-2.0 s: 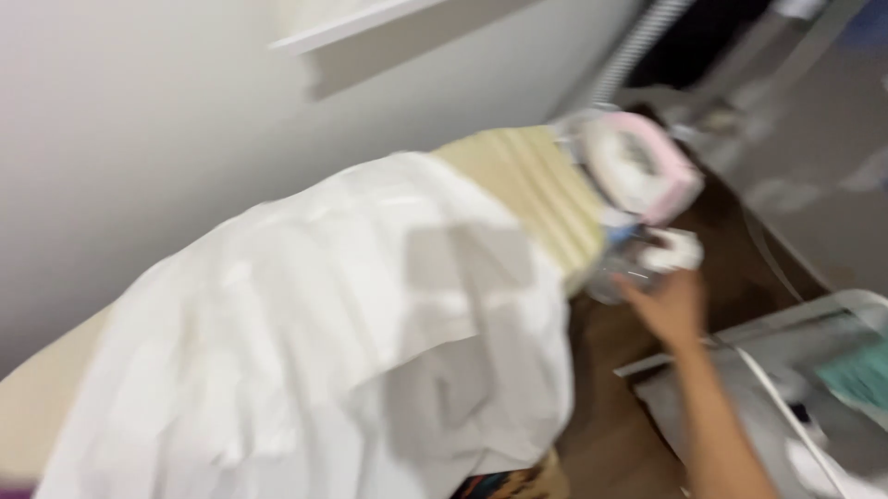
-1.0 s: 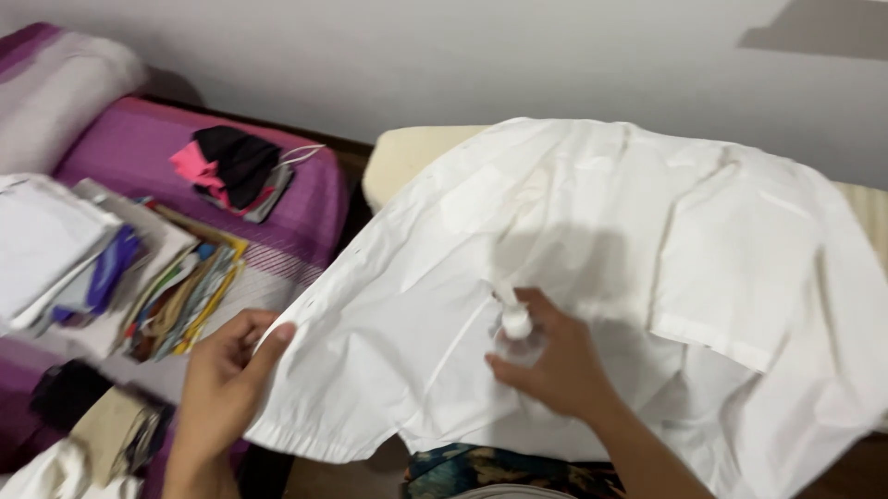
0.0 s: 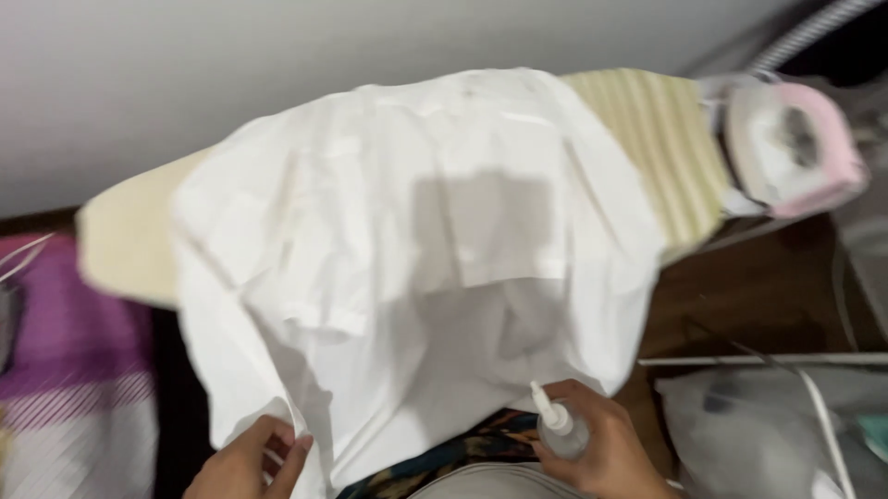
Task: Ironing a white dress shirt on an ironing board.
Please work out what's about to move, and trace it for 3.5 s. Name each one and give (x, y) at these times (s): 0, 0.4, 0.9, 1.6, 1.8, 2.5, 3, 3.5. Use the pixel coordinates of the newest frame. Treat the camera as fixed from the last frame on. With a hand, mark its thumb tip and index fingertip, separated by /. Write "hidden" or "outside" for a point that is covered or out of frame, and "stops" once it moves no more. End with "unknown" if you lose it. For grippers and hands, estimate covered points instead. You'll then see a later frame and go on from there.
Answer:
white dress shirt: (409, 263) (411, 251) (422, 254) (430, 236) (431, 242) (443, 270) (431, 263) (450, 290)
clear spray bottle: (562, 430) (650, 440) (554, 318) (653, 361) (641, 376) (429, 345) (510, 376) (520, 281)
left hand: (301, 439)/(279, 447) (478, 320)/(469, 257) (429, 291)/(432, 279) (514, 291)/(512, 276) (431, 266)/(421, 246) (296, 295)/(272, 288) (466, 335)/(472, 316) (433, 405)/(421, 385)
right hand: (537, 450)/(536, 388) (612, 446)/(623, 396) (529, 344)/(536, 276) (614, 352)/(626, 306) (593, 370)/(616, 298) (397, 375)/(405, 310) (465, 398)/(469, 306) (479, 309)/(508, 250)

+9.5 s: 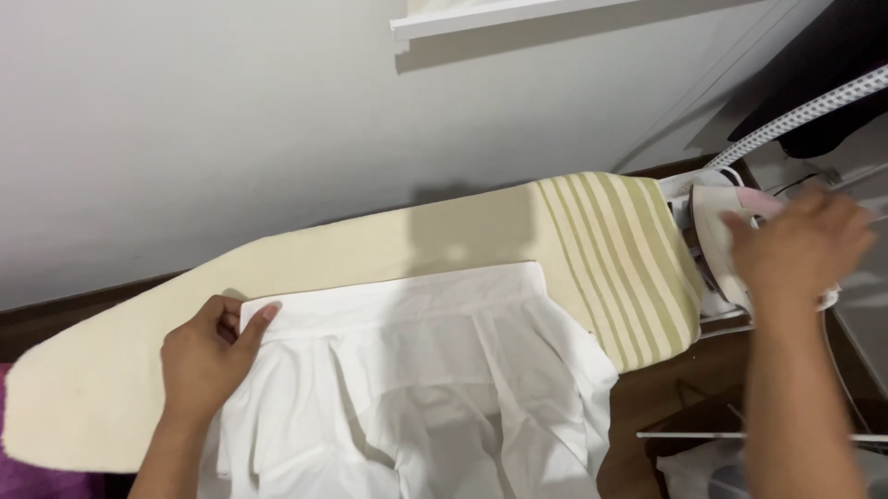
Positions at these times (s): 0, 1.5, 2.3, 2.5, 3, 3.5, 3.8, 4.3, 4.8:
white dress shirt: (416, 388) (337, 428) (379, 412) (384, 411) (367, 421) (351, 449) (351, 449) (371, 425) (357, 428)
pink and white iron: (735, 238) (296, 296) (467, 264) (508, 260) (405, 288) (246, 305) (323, 309) (529, 266) (311, 297)
left hand: (268, 306)/(244, 322) (187, 313)/(198, 318) (261, 316)/(230, 338) (254, 317)/(239, 333) (242, 309)/(230, 316) (123, 327)/(123, 322) (136, 323)/(143, 324) (238, 325)/(218, 337) (153, 309)/(162, 313)
right hand: (723, 215)/(805, 200) (263, 312)/(315, 273) (462, 279)/(489, 242) (506, 279)/(533, 246) (396, 298)/(430, 272) (209, 325)/(261, 281) (297, 328)/(347, 291) (519, 282)/(555, 254) (290, 309)/(336, 274)

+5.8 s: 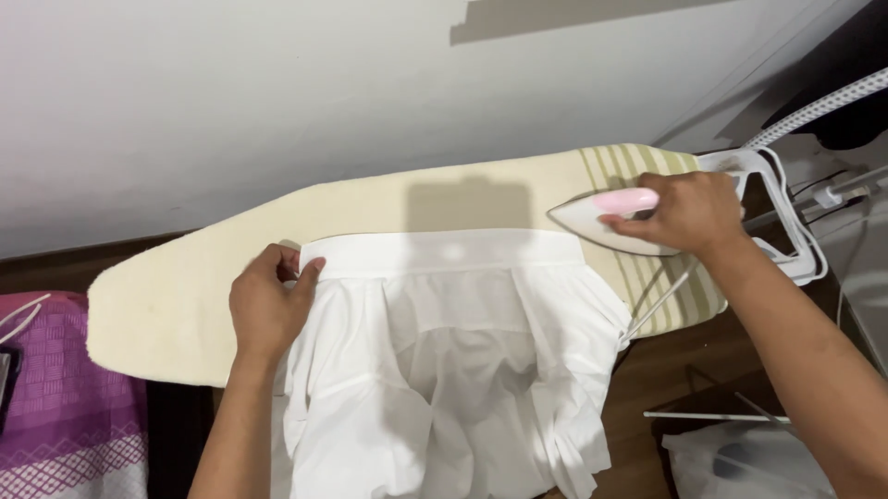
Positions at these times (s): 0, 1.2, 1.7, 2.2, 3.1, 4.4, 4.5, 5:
white dress shirt: (447, 363) outside hidden outside (429, 341) (393, 355) (393, 355) (422, 353)
pink and white iron: (624, 219) hidden hidden hidden (638, 201) (307, 226) (326, 228) (573, 240)
left hand: (322, 264)/(300, 269) outside outside outside (306, 248)/(298, 255) (246, 270)/(239, 250) (248, 264)/(240, 252) (311, 252)/(287, 265)

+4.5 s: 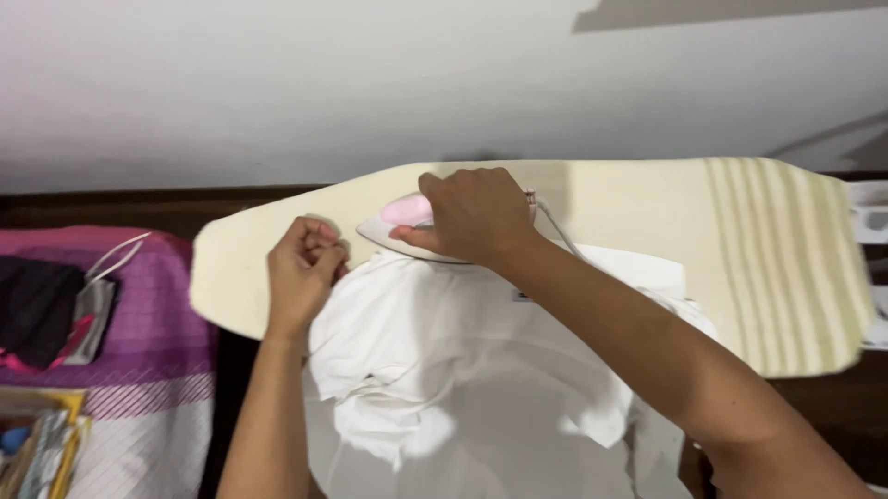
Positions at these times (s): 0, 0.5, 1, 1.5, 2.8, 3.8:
white dress shirt: (486, 374) (513, 371) (483, 366) (483, 366) (553, 457) (458, 495)
pink and white iron: (427, 226) (684, 266) (510, 245) (450, 233) (797, 245) (829, 268)
left hand: (338, 251)/(332, 238) (401, 245)/(375, 256) (353, 221)/(355, 221) (326, 210)/(326, 214) (597, 326)/(608, 302) (409, 459)/(428, 448)
right hand: (401, 236)/(447, 203) (670, 279)/(709, 251) (483, 247)/(532, 227) (430, 242)/(472, 214) (800, 257)/(885, 226) outside/(638, 460)

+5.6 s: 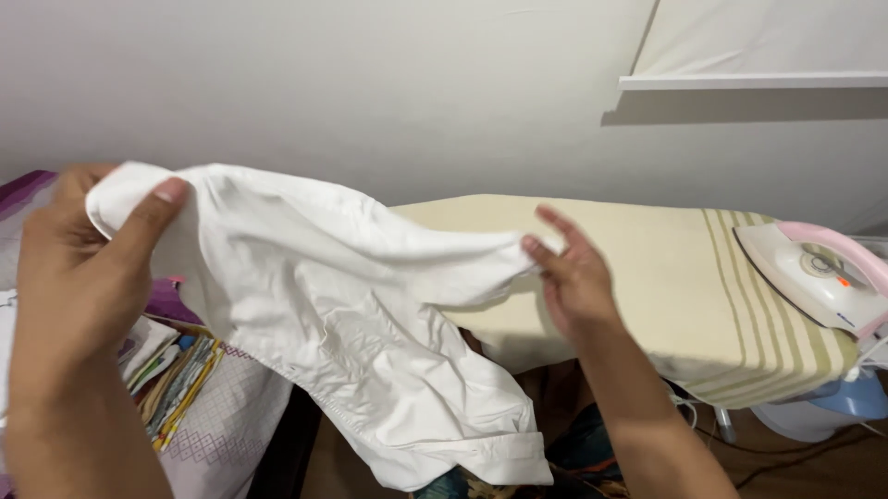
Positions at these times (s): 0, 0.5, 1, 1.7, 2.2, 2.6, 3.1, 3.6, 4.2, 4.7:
white dress shirt: (347, 305) (383, 280) (422, 243) (471, 264) (473, 274) (479, 276) (476, 277) (475, 277) (485, 269) (485, 269)
right hand: (544, 231)/(539, 214) (720, 186)/(775, 150) (730, 174)/(782, 137) (602, 262)/(616, 253) (630, 286)/(635, 295) (629, 299)/(635, 307) (630, 298)/(640, 308) (632, 300)/(642, 310) (627, 270)/(633, 253) (620, 289)/(633, 258)

